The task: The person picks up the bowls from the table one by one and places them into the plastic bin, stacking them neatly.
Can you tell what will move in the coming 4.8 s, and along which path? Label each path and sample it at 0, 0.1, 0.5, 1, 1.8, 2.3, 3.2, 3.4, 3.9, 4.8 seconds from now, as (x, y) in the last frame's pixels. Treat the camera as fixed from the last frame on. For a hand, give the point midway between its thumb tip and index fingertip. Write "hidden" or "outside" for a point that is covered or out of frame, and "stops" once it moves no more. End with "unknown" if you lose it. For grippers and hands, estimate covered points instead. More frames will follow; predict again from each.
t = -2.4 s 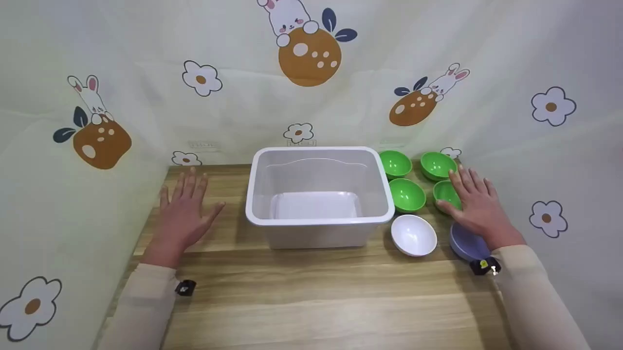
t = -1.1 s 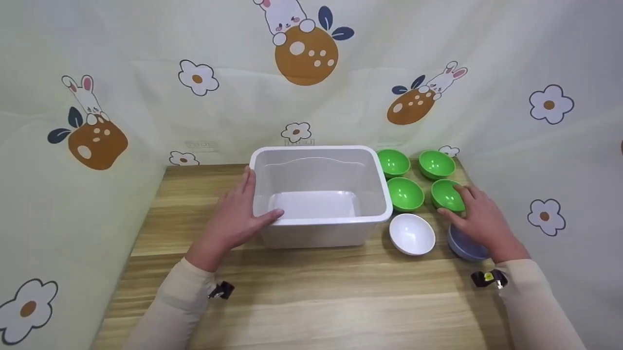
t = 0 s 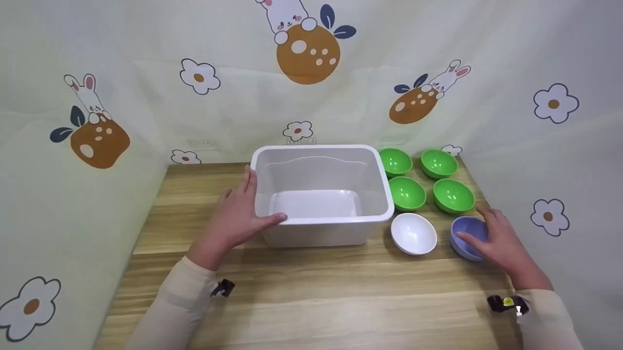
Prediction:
blue bowl: (470, 238) (470, 238) (470, 238) (471, 238) (470, 237) (470, 233) (463, 204) (456, 198) (441, 187) (411, 169)
right hand: (463, 223) (464, 226) (472, 230) (472, 237) (468, 240) (468, 235) (461, 207) (454, 200) (439, 189) (408, 172)

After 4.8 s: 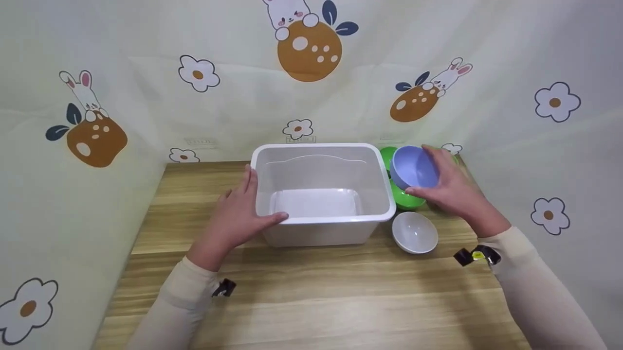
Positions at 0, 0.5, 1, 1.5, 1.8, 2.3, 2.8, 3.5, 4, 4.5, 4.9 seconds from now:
blue bowl: (414, 168) (394, 161) (369, 158) (347, 154) (331, 156) (310, 158) (299, 159) (288, 183) (288, 193) (288, 196) (287, 198)
right hand: (410, 171) (389, 165) (365, 163) (345, 159) (331, 160) (309, 162) (297, 164) (286, 187) (287, 196) (292, 201) (293, 203)

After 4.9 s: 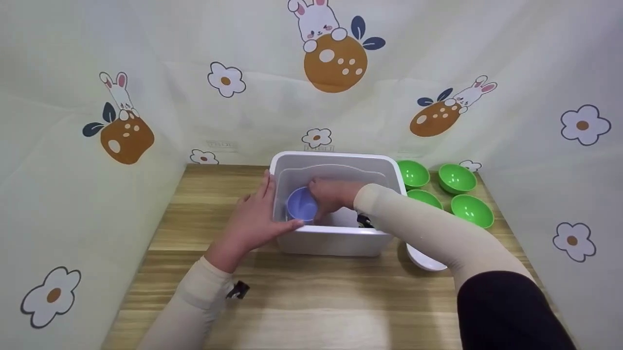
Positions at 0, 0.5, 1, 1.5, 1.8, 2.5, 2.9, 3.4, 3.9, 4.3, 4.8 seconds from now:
right hand: (308, 210) (306, 211) (307, 211) (308, 211) (308, 210) (336, 182) (385, 179) (414, 205) (428, 233) (428, 243) (426, 250)

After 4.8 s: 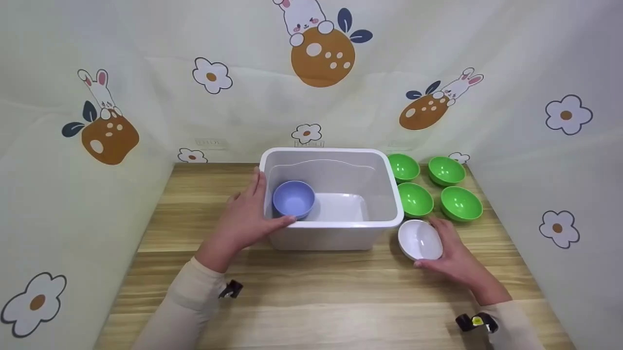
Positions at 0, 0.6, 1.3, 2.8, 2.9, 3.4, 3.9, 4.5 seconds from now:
white bowl: (421, 241) (420, 241) (420, 242) (436, 201) (435, 198) (425, 186) (410, 177) (391, 170)
right hand: (418, 243) (419, 245) (416, 245) (433, 206) (432, 202) (421, 192) (406, 184) (389, 176)

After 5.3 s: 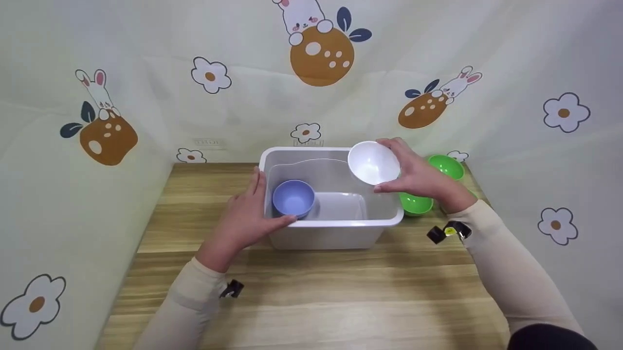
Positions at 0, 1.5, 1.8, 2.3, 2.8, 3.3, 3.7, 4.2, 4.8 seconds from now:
white bowl: (374, 163) (340, 164) (326, 164) (312, 164) (302, 169) (299, 175) (295, 183) (294, 189) (293, 192)
right hand: (370, 169) (336, 170) (323, 169) (308, 170) (300, 174) (296, 181) (295, 188) (293, 194) (293, 195)

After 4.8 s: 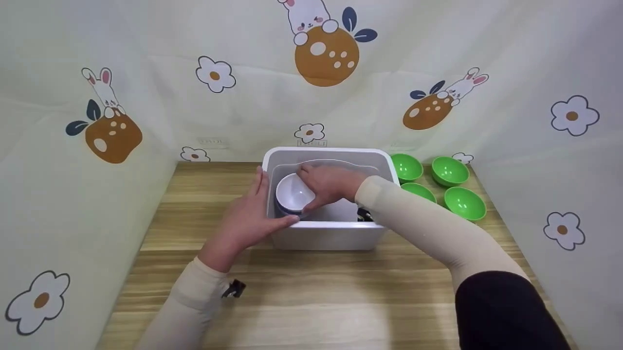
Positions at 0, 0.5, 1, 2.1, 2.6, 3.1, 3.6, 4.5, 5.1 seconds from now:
right hand: (296, 196) (295, 198) (294, 199) (297, 200) (305, 185) (342, 172) (392, 184) (439, 195) (464, 195)

